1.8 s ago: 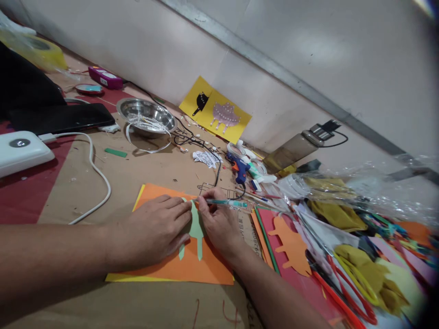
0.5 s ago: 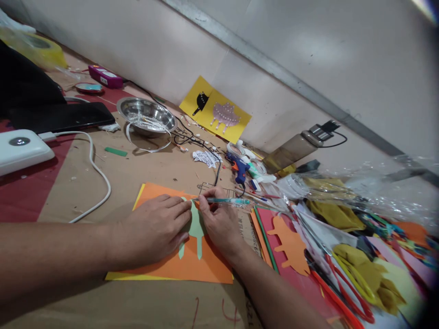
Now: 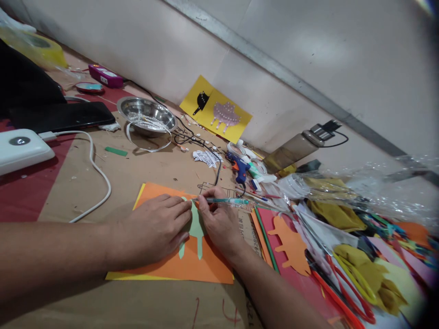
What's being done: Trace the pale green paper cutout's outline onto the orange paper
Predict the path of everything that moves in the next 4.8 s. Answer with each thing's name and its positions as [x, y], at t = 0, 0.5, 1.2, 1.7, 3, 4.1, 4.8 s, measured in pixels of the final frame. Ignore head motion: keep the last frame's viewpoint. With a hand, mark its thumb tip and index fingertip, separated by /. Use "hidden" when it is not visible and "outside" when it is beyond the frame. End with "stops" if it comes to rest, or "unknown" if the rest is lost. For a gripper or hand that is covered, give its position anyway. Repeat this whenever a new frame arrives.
teal and clear pen: [222, 201] [221, 201] [221, 201] [220, 201] [227, 197] [222, 193] [226, 188]
left hand: [184, 230]/[187, 222] [185, 230]/[188, 221] [186, 229]/[186, 224] [186, 227]/[186, 223] [186, 224]/[185, 222] [182, 219]/[184, 217] [180, 219]/[187, 217]
right hand: [200, 196]/[201, 203] [199, 196]/[200, 203] [199, 196]/[200, 203] [199, 196]/[200, 202] [206, 190]/[207, 195] [203, 189]/[204, 194] [205, 185]/[207, 192]

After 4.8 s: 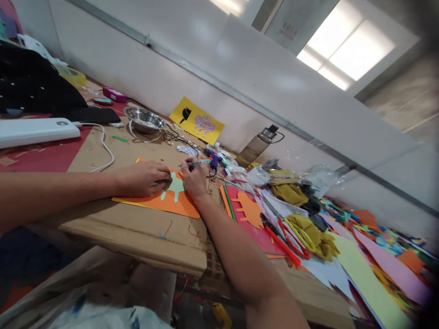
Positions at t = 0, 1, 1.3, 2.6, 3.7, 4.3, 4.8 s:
teal and clear pen: [197, 163] [205, 168] [209, 168] [201, 155] [194, 162] stops
right hand: [182, 161]/[184, 166] [191, 161]/[198, 168] [192, 162]/[198, 169] [182, 149]/[187, 153] [179, 162]/[179, 168] stops

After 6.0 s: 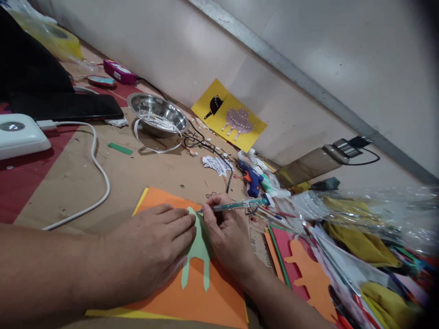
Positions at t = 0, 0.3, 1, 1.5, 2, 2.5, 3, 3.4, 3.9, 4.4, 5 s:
teal and clear pen: [233, 207] [233, 207] [232, 208] [232, 208] [232, 209] [232, 209] [232, 209] [232, 209] [241, 211] [235, 212] [234, 212]
left hand: [194, 245]/[194, 238] [193, 245]/[194, 238] [192, 245]/[193, 239] [191, 252]/[194, 239] [194, 279]/[192, 241] stops

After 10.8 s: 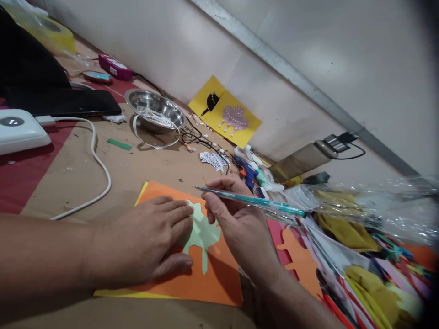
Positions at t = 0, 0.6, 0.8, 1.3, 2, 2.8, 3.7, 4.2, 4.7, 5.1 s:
teal and clear pen: [250, 200] [233, 197] [232, 198] [234, 193] [224, 193] [222, 194] stops
right hand: [204, 192]/[208, 189] [202, 193]/[202, 199] [201, 193]/[201, 198] [204, 192]/[204, 200] [198, 194]/[198, 201] [196, 195]/[197, 201] [194, 195]/[195, 200] stops

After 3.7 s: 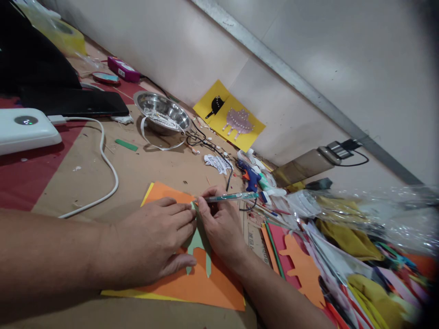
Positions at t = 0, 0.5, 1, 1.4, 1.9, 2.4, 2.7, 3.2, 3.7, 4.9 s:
left hand: [195, 261]/[192, 233] [193, 262]/[183, 242] [194, 262]/[185, 240] [194, 261]/[186, 240] [196, 255]/[192, 231] [196, 251]/[193, 230] [196, 251]/[194, 228] [194, 253]/[192, 231] [195, 253]/[193, 231] [188, 254]/[186, 240]

